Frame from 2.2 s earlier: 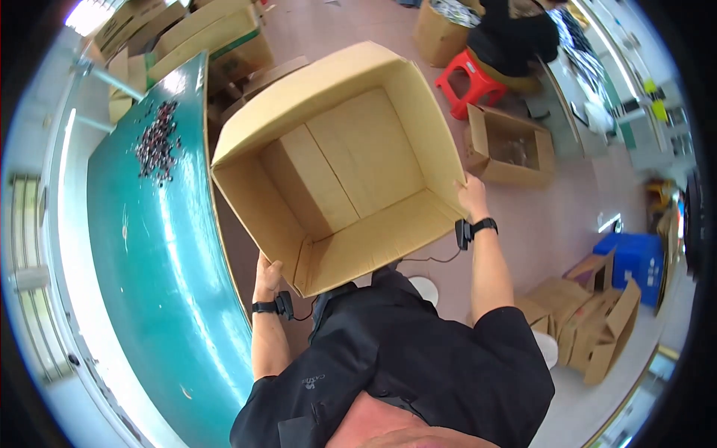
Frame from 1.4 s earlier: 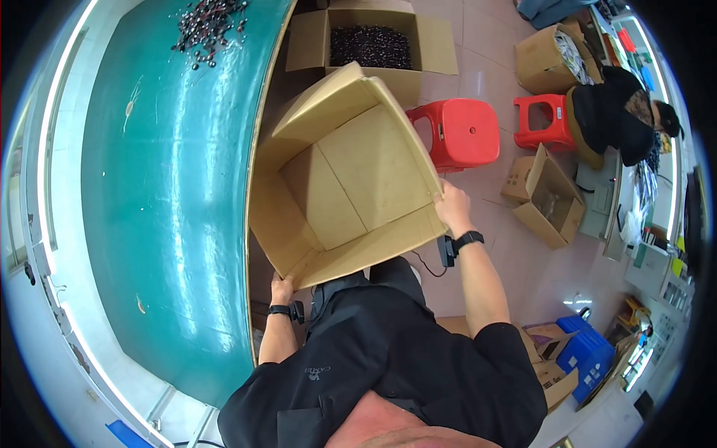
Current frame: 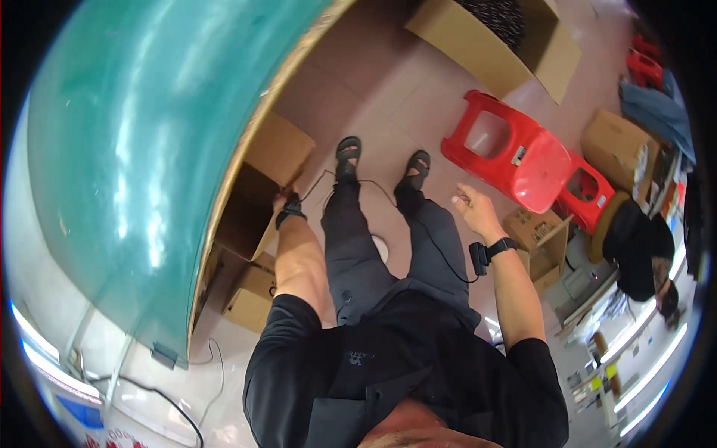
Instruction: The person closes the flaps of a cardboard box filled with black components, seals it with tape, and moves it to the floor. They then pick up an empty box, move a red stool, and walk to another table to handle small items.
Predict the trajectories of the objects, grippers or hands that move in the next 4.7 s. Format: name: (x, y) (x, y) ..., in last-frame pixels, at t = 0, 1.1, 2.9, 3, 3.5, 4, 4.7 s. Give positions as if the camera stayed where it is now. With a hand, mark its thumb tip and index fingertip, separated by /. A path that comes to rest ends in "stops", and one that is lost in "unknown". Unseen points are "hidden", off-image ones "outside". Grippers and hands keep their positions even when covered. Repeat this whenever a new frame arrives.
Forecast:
plain empty cardboard box: (255, 190) (244, 168) stops
red plastic stool: (513, 155) (509, 156) (469, 143) stops
left hand: (273, 192)/(281, 188) (292, 184)/(293, 182) (279, 190)/(286, 177) (288, 198)/(294, 184) (376, 251)/(371, 233) (409, 260)/(403, 239) (456, 297)/(446, 276)
right hand: (457, 202)/(461, 187) (498, 172)/(530, 172) (490, 250)/(487, 245) (497, 250)/(494, 245) (522, 264)/(518, 262) (569, 277)/(562, 261) (625, 296)/(622, 282)

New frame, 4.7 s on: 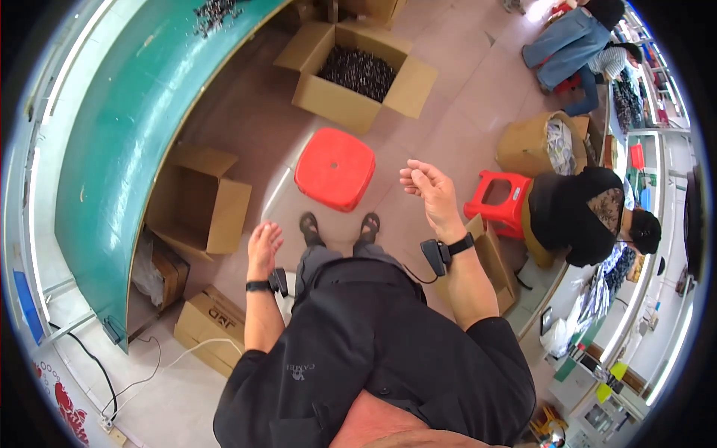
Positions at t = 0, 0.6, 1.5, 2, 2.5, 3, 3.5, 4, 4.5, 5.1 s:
large cardboard box with green stripe and lettering: (364, 9) (364, 9) (364, 9) (364, 9) (364, 9) (364, 9) (364, 9) (364, 9) outside outside
left hand: (267, 227)/(269, 222) (268, 217)/(270, 214) (334, 209)/(330, 209) (340, 195)/(336, 197) (341, 168)/(337, 172) (385, 129)/(380, 134) (409, 68)/(404, 73) outside outside outside
right hand: (417, 172)/(409, 166) (427, 188)/(417, 175) unknown

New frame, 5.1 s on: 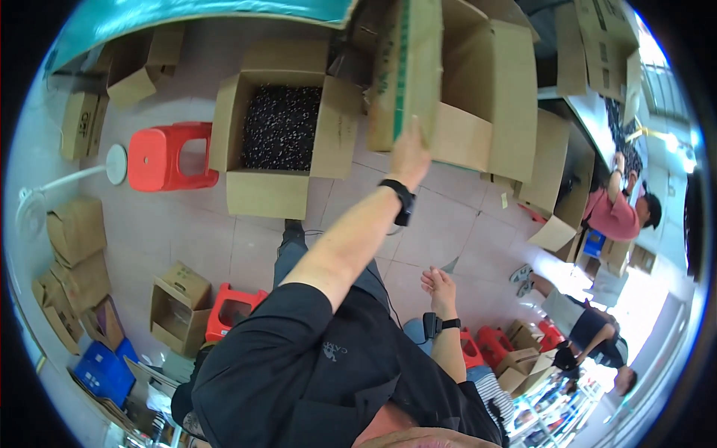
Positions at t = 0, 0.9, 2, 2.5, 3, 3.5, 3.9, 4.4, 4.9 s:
large cardboard box with green stripe and lettering: (448, 90) (439, 117) (450, 187) (449, 103) (439, 70) stops
left hand: (419, 141)/(414, 118) (440, 203)/(434, 177) (407, 215)/(397, 188) (411, 164)/(396, 139) (293, 200)/(290, 189) (266, 200)/(269, 187) (227, 244)/(223, 235) (190, 241)/(189, 234) (184, 230)/(187, 230)
right hand: (436, 269)/(430, 267) (456, 147)/(459, 143) (463, 213)/(464, 207) (447, 160)/(449, 153) (437, 119)/(453, 101) (389, 236)/(390, 227) (375, 236)/(375, 229) (364, 262)/(362, 258) (383, 356)/(390, 347)

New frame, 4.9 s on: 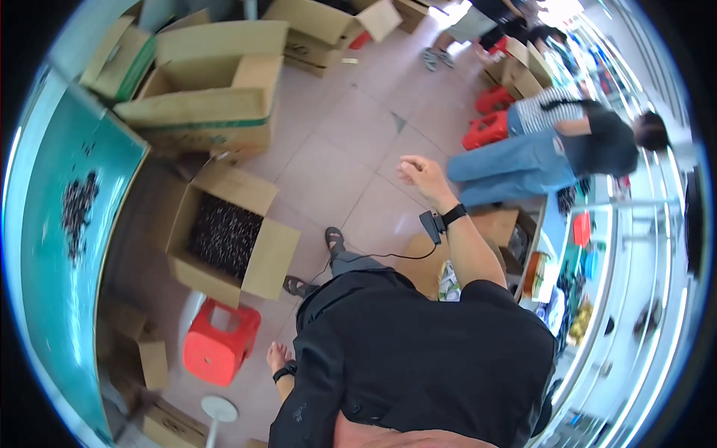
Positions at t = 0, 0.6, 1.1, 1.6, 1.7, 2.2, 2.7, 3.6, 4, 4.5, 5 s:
left hand: (271, 340)/(275, 340) (242, 289)/(243, 294) (263, 265)/(262, 274) (262, 229)/(260, 236) (259, 224)/(257, 230) (257, 228)/(256, 235) (262, 227)/(262, 235) (327, 184)/(327, 189) (300, 196)/(300, 203) (285, 207)/(283, 214) (284, 213)/(282, 219)
right hand: (404, 166)/(401, 161) (526, 119)/(534, 111) (535, 93)/(543, 91) (516, 106)/(519, 105) (510, 107)/(513, 106) (502, 119)/(503, 117) (526, 106)/(529, 102) (535, 64)/(538, 64) (511, 87)/(511, 88) (487, 102)/(487, 102) (474, 97)/(472, 97)

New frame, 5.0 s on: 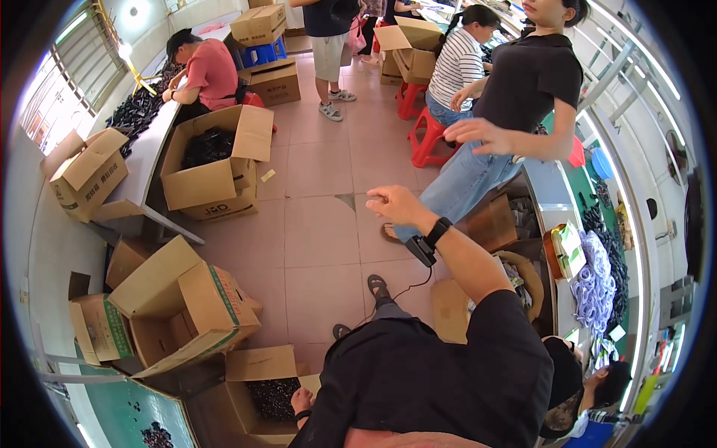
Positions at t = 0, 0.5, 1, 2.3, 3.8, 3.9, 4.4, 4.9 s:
left hand: (304, 389)/(306, 395) (316, 406)/(319, 407) (365, 440)/(366, 438) (351, 443)/(351, 440) (353, 422)/(354, 422) (358, 424)/(358, 424) outside outside
right hand: (370, 207)/(371, 199) (354, 285)/(351, 274) (366, 338)/(363, 330) (406, 336)/(407, 334) (337, 297)/(342, 298) (330, 299)/(335, 300) (312, 375)/(316, 371) (312, 430)/(316, 425)

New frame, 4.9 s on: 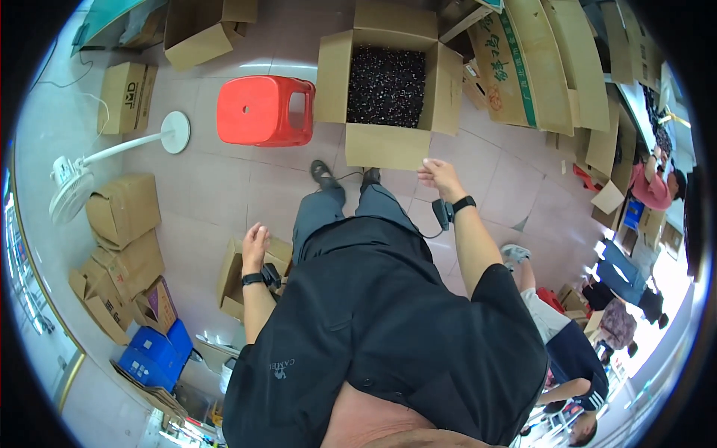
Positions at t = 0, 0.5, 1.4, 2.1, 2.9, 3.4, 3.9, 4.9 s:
left hand: (261, 228)/(259, 224) (207, 210)/(210, 209) (189, 144)/(193, 144) (195, 156)/(198, 157) (193, 156)/(196, 156) (195, 155)/(198, 153) (201, 146)/(204, 144) (227, 135)/(230, 131)
right hand: (424, 160)/(421, 162) (362, 160)/(361, 162) (332, 215)/(332, 212) (333, 222)/(331, 220) (330, 228)/(329, 224) (333, 236)/(332, 233) (339, 249)/(335, 246) (348, 274)/(346, 268)

